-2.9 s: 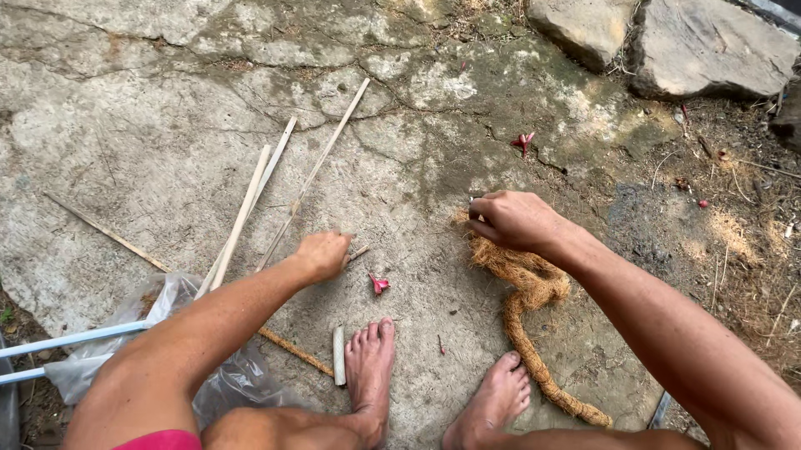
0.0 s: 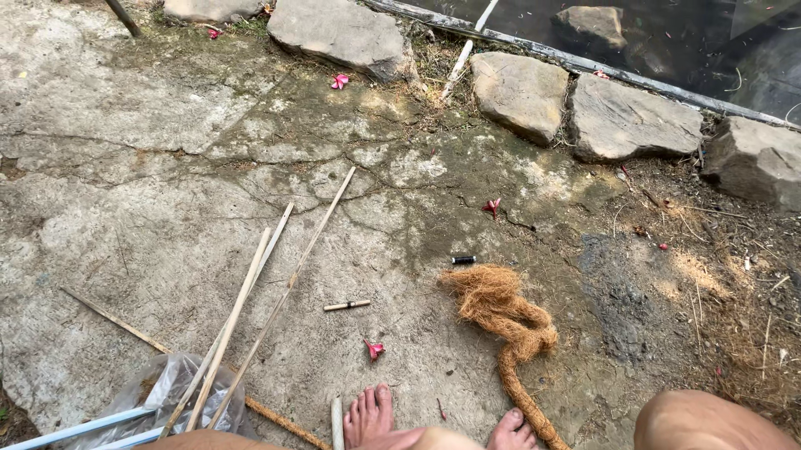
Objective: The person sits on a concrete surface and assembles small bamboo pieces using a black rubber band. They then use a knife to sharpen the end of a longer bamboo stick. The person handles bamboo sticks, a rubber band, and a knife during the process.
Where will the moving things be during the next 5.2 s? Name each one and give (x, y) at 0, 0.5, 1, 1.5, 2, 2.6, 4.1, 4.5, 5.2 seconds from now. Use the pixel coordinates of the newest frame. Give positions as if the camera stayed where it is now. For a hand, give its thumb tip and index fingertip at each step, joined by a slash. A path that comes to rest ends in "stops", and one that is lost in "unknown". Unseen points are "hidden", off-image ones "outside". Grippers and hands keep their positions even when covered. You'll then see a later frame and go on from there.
short bamboo piece with black binding: (347, 305) (347, 305) (347, 305) (347, 305) (349, 305) (350, 270) (376, 195) (382, 225) (354, 198)
left hand: (427, 433)/(377, 380) (396, 400)/(377, 377) (415, 433)/(414, 409) outside (342, 307)/(348, 295) (342, 278)/(347, 282) (365, 200)/(386, 206) (376, 229)/(396, 233) (346, 208)/(368, 175)

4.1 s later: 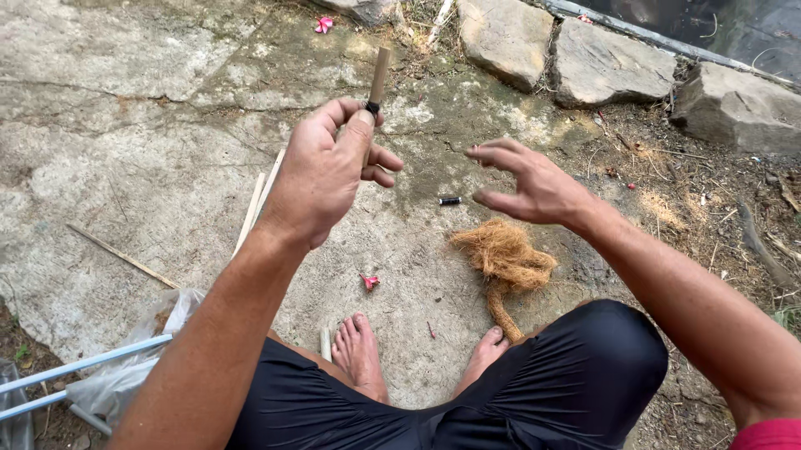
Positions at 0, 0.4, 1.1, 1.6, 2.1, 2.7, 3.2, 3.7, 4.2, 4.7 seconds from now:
short bamboo piece with black binding: (373, 106) (381, 136) (357, 109) (388, 130) (357, 110) (349, 124) (338, 111) (377, 141) (407, 150) (400, 156)
left hand: (363, 114)/(380, 122) (373, 141)/(390, 149) (347, 118)/(364, 90) (376, 137)/(399, 125) (339, 119)/(369, 99) (313, 104)/(370, 101) (324, 102)/(363, 98) (380, 151)/(371, 150) (396, 168)/(393, 159) (388, 171)/(387, 166)
right hand: (480, 201)/(472, 156) (403, 161)/(375, 112) (423, 168)/(413, 153) (432, 163)/(433, 131) (437, 160)/(433, 145) (445, 142)/(444, 137) (448, 145)/(448, 139) (442, 166)/(445, 154) (419, 195)/(418, 189) (413, 198)/(408, 191)

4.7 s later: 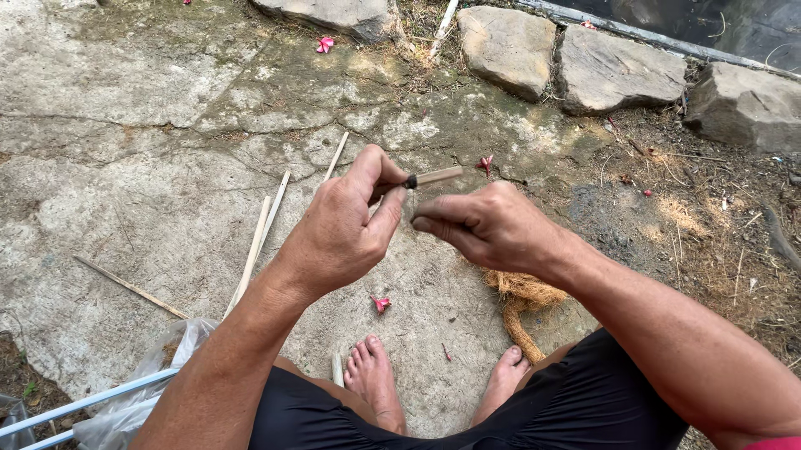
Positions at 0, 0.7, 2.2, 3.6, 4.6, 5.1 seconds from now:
short bamboo piece with black binding: (413, 181) (424, 211) (413, 215) (401, 183) (412, 219) (394, 183)
left hand: (402, 199)/(400, 193) (402, 220)/(400, 215) (400, 215)/(396, 213) (387, 201)/(385, 197) (398, 226)/(403, 201) (383, 194)/(403, 176)
right hand: (429, 224)/(422, 217) (434, 196)/(428, 192) (430, 197)/(423, 193) (406, 229)/(406, 225) (422, 192)/(415, 193) (409, 221)/(400, 212)

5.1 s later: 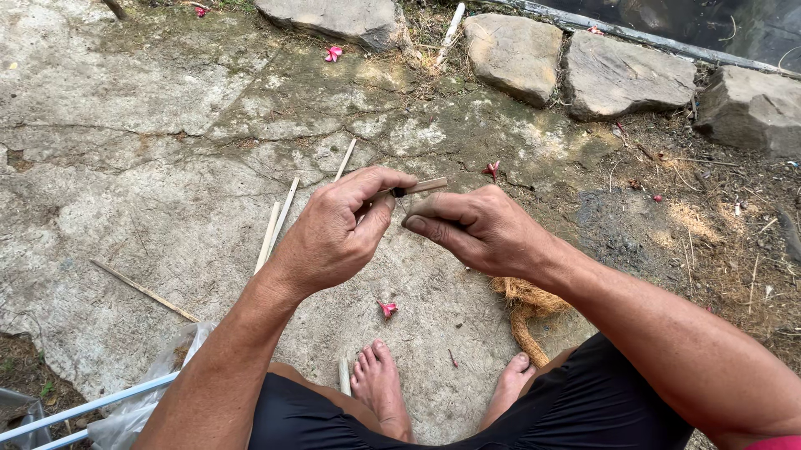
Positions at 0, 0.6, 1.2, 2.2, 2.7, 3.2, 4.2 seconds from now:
short bamboo piece with black binding: (400, 191) (406, 190) (399, 209) (419, 209) (403, 188) (396, 186) (411, 200)
left hand: (390, 202)/(409, 184) (393, 206)/(398, 183) (393, 214)/(395, 202) (400, 220)/(399, 209) (387, 205)/(388, 201) (387, 200)/(385, 198) (394, 207)/(393, 204)
right hand: (415, 228)/(407, 219) (424, 216)/(416, 213) (423, 215)/(416, 210) (425, 198)/(418, 196) (418, 214)/(408, 208) (416, 220)/(409, 218) (421, 192)/(413, 188)

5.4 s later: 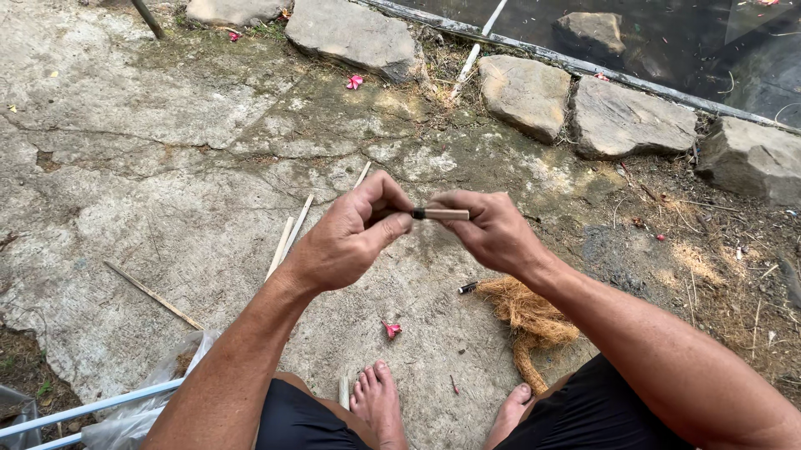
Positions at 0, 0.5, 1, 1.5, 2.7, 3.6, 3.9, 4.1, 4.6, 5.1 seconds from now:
short bamboo piece with black binding: (419, 214) (409, 205) (410, 225) (422, 227) (415, 211) (405, 198) (411, 213) (410, 230) (419, 228) (410, 212)
right hand: (427, 225)/(420, 226) (423, 237)/(416, 233) (426, 231)/(417, 228) (427, 221)/(418, 215) (428, 228)/(418, 224) (415, 247)/(404, 239) (423, 228)/(415, 225) (421, 227)/(413, 223) (422, 220)/(412, 214) (413, 238)/(407, 237)

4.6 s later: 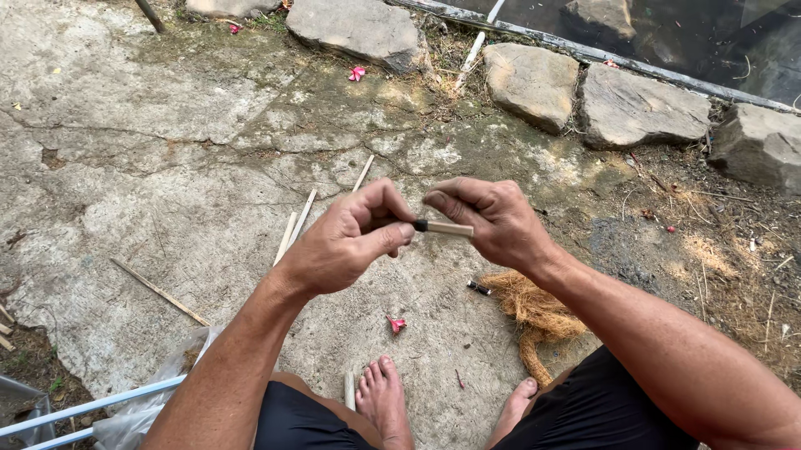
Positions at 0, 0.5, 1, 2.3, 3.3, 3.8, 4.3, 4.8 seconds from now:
short bamboo piece with black binding: (422, 225) (412, 208) (405, 209) (419, 236) (402, 209) (417, 236) (417, 224) (404, 205)
right hand: (425, 217)/(415, 210) (416, 234)/(410, 233) (421, 232)/(412, 225) (425, 214)/(417, 212) (418, 234)/(412, 228) (423, 220)/(416, 213) (422, 221)/(416, 218) (417, 235)/(411, 232)

